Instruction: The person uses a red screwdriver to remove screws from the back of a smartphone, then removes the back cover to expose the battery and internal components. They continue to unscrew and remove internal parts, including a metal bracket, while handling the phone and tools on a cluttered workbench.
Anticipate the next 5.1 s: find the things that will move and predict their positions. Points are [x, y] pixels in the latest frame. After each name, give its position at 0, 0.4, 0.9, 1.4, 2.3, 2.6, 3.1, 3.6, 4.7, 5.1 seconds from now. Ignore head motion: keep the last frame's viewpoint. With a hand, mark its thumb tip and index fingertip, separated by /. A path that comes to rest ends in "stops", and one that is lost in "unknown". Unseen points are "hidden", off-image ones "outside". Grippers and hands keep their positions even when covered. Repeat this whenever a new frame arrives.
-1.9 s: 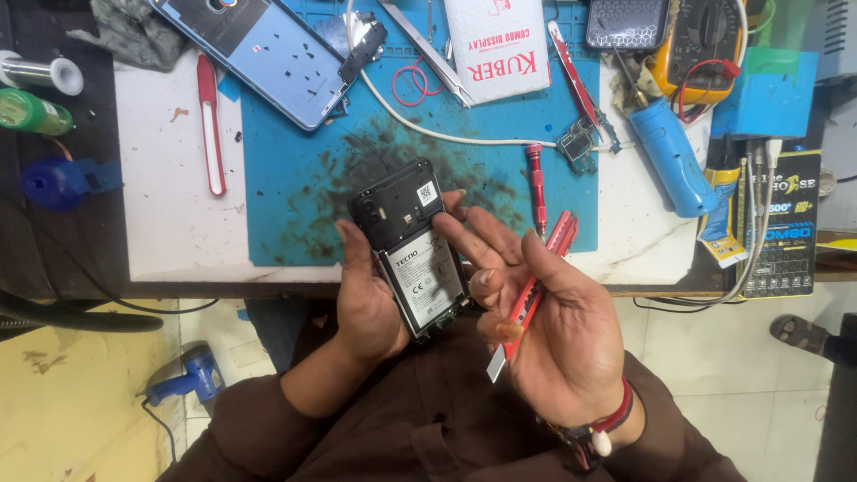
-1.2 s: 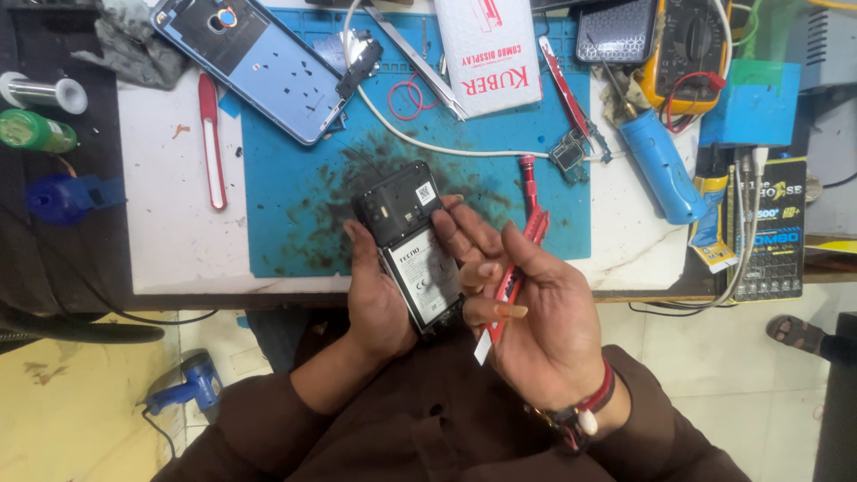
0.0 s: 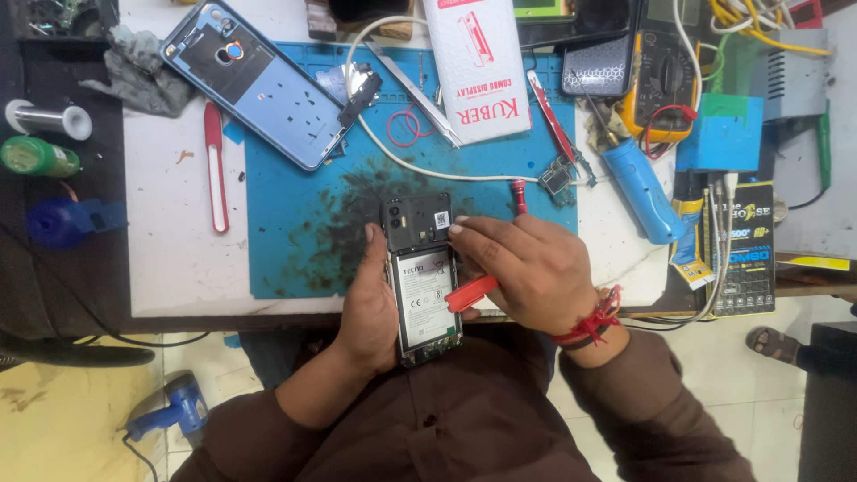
opened Tecno smartphone: [424, 278] [431, 278] [433, 278] [434, 279] [442, 268] [443, 266] [417, 250] [411, 232] stops
red utility knife: [485, 287] [474, 290] [458, 293] [457, 299] [471, 301] [476, 305] [559, 188] [558, 176] stops
red screwdriver: [520, 199] [520, 199] [520, 199] [520, 199] [520, 199] [520, 199] [520, 199] [520, 210] [541, 214] [534, 207]
black motherboard cover bracket: [418, 221] [426, 222] [426, 220] [428, 218] [439, 216] [443, 215] [452, 219] [466, 229] stops
left hand: [364, 226]/[451, 226] [380, 227]/[460, 240] [382, 223]/[464, 236] [379, 223]/[463, 237] [432, 245]/[444, 235] [432, 242]/[442, 232] [431, 240]/[433, 202] [464, 281]/[456, 183] [459, 266]/[443, 226] [463, 262]/[436, 236]
right hand: [466, 253]/[455, 223] [472, 252]/[452, 229] [472, 263]/[434, 212] [469, 263]/[444, 234] [477, 257]/[474, 250] [482, 246]/[493, 253] [556, 189]/[559, 171] [510, 228]/[531, 206] [537, 220]/[591, 194] [530, 214]/[577, 198]

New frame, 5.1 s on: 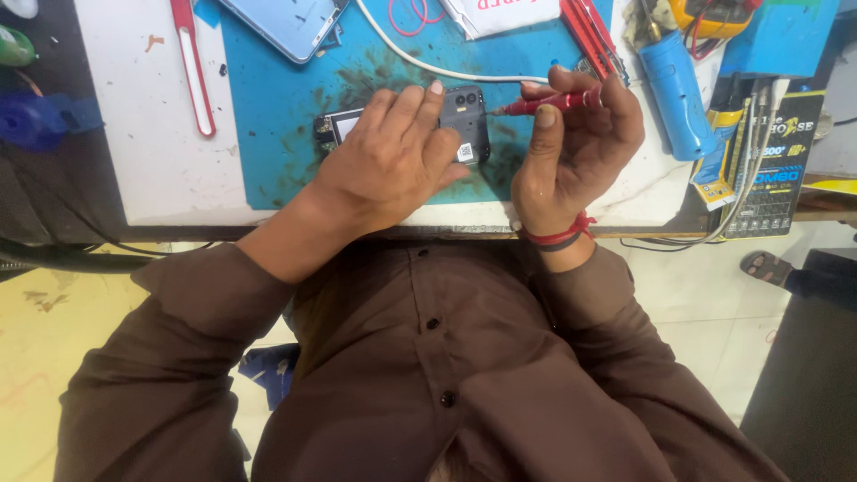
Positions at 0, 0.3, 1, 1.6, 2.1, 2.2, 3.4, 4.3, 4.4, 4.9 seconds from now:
red screwdriver: [552, 103] [541, 98] [515, 88] [526, 102] [496, 118] [498, 121] [503, 98] [504, 100] [508, 93] [571, 87]
right hand: [546, 113]/[607, 88] [539, 105]/[596, 79] [530, 90]/[546, 51] [547, 110]/[597, 74] [500, 129]/[520, 113] [500, 125]/[524, 109] [514, 93]/[513, 71] [528, 103]/[533, 71] [520, 98]/[535, 62] [605, 90]/[668, 56]

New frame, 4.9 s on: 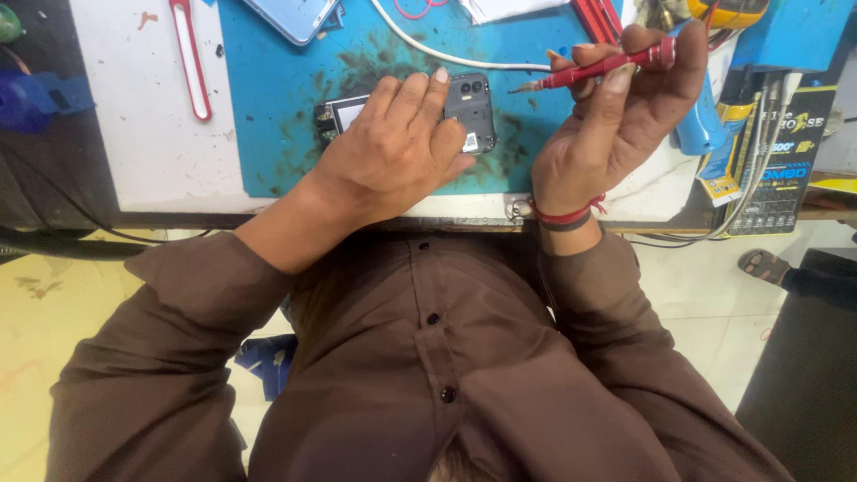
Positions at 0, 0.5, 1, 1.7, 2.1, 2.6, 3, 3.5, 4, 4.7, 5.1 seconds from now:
red screwdriver: [592, 71] [555, 105] [591, 111] [526, 128] [516, 110] [493, 127] [496, 137] [567, 137] [546, 157] stops
black motherboard cover bracket: [473, 112] [476, 109] [469, 111] [471, 107] [468, 104] [467, 97] [469, 95] [467, 112] stops
light blue phone back cover: [289, 15] [289, 15] outside outside stops
left hand: [469, 158]/[433, 132] [475, 156]/[469, 112] [401, 56]/outside [468, 159]/[451, 60] [467, 156]/[440, 69] [468, 154]/[442, 66] [464, 159]/[439, 101] [459, 161]/[434, 116] [458, 159]/[431, 113] [456, 161]/[428, 123] [455, 159]/[431, 105]
right hand: [621, 77]/[690, 41] [575, 111]/[637, 67] [606, 115]/[673, 87] [507, 130]/[513, 129] [507, 116]/[512, 121] [500, 135]/[495, 109] [499, 142]/[496, 121] [542, 125]/[544, 124] [512, 136]/[514, 127] [515, 144]/[513, 137] [512, 145]/[511, 140]

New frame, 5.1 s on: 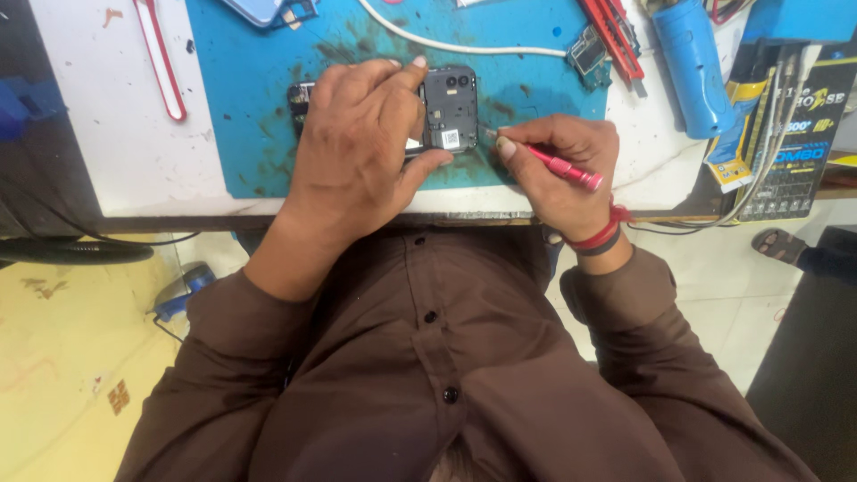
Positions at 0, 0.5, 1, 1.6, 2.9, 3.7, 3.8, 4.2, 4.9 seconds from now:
red screwdriver: [544, 158] [549, 159] [546, 157] [546, 129] [548, 94] [477, 37] [488, 50] [499, 50] [486, 53]
left hand: [445, 161]/[417, 108] [447, 162]/[417, 119] [446, 161]/[416, 118] [446, 164]/[413, 127] [447, 165]/[420, 106] [445, 165]/[419, 89] [449, 165]/[425, 77] stops
right hand: [505, 145]/[504, 139] [485, 118]/[483, 113] [507, 140]/[506, 136] [507, 116]/[507, 98] [501, 78]/[502, 71] [453, 62]/outside [461, 56]/outside [470, 52]/[504, 12] [489, 56]/[497, 18]

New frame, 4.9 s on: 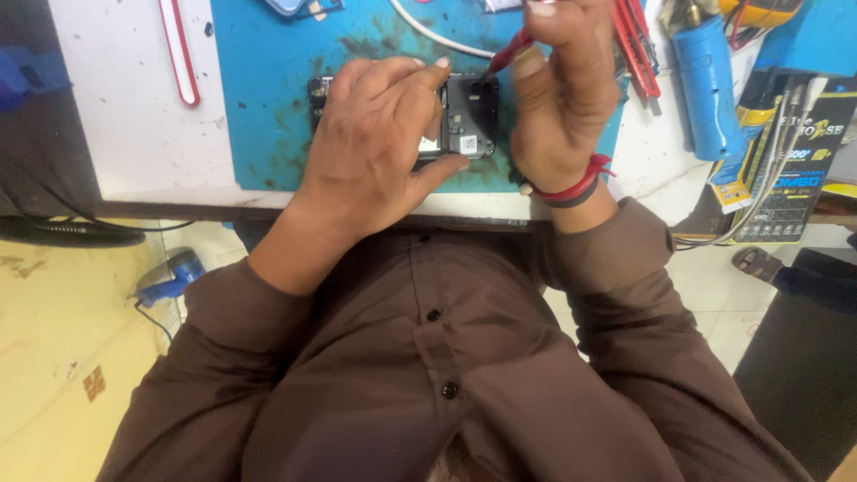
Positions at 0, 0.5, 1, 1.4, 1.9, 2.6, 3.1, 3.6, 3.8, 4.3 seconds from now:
red screwdriver: [514, 48] [516, 46] [521, 47] [522, 48] [597, 44] [529, 116] [515, 119] [531, 124] [529, 124] [561, 108]
black motherboard cover bracket: [473, 115] [473, 114] [473, 117] [471, 116] [470, 111] [473, 104] [476, 103] [480, 101] [483, 96] [527, 77]
left hand: [461, 163]/[446, 67] [463, 165]/[446, 65] [452, 163]/[439, 106] [455, 162]/[451, 75] [463, 159]/[432, 98] [441, 180]/[443, 105] [429, 174]/[450, 108] [445, 169]/[455, 105] [447, 170]/[458, 102] [448, 160]/[456, 97]
right hand: [517, 52]/[529, 14] [537, 50]/[539, 14] [538, 50]/[532, 13] [539, 48]/[544, 4] [614, 54]/[670, 0] [480, 130]/[510, 64] [456, 147]/[503, 59] [466, 137]/[511, 89] [476, 134]/[513, 95] [527, 96]/[542, 63]

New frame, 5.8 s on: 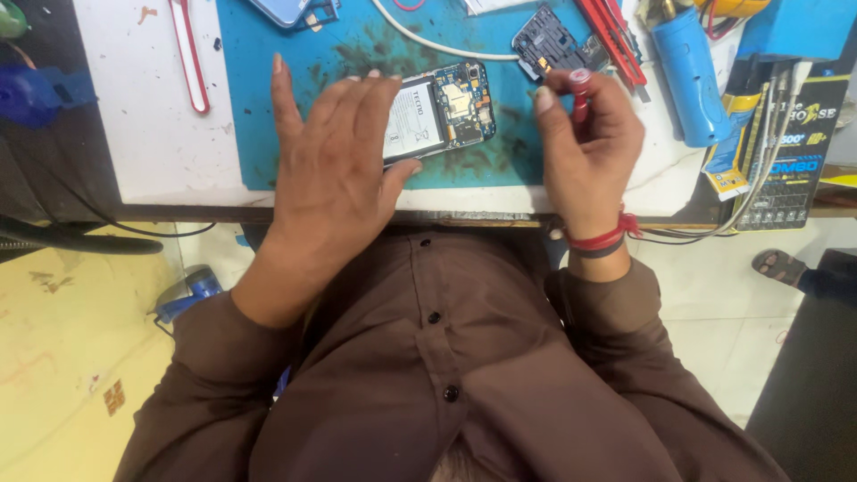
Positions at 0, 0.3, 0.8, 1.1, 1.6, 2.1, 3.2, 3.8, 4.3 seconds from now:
opened Tecno smartphone: [408, 120] [413, 124] [432, 143] [443, 160] [446, 172] [445, 161] [411, 133] [414, 136] [423, 134]
red screwdriver: [580, 100] [549, 132] [511, 165] [477, 166] [484, 156] [561, 105] [541, 91] stops
left hand: [415, 167]/[389, 76] [425, 167]/[397, 77] [422, 143]/[451, 112] [358, 119]/[462, 135] [375, 124]/[482, 143] [339, 107]/[490, 116] [324, 85]/[445, 74] [338, 83]/[451, 80] [349, 82]/[460, 85]
right hand: [543, 96]/[558, 80] [511, 131]/[523, 114] [471, 159]/[480, 146] [449, 152]/[449, 132] [456, 160]/[467, 145] [518, 123]/[527, 100] [457, 202]/[465, 182] [457, 209]/[473, 195] [455, 208]/[455, 186]

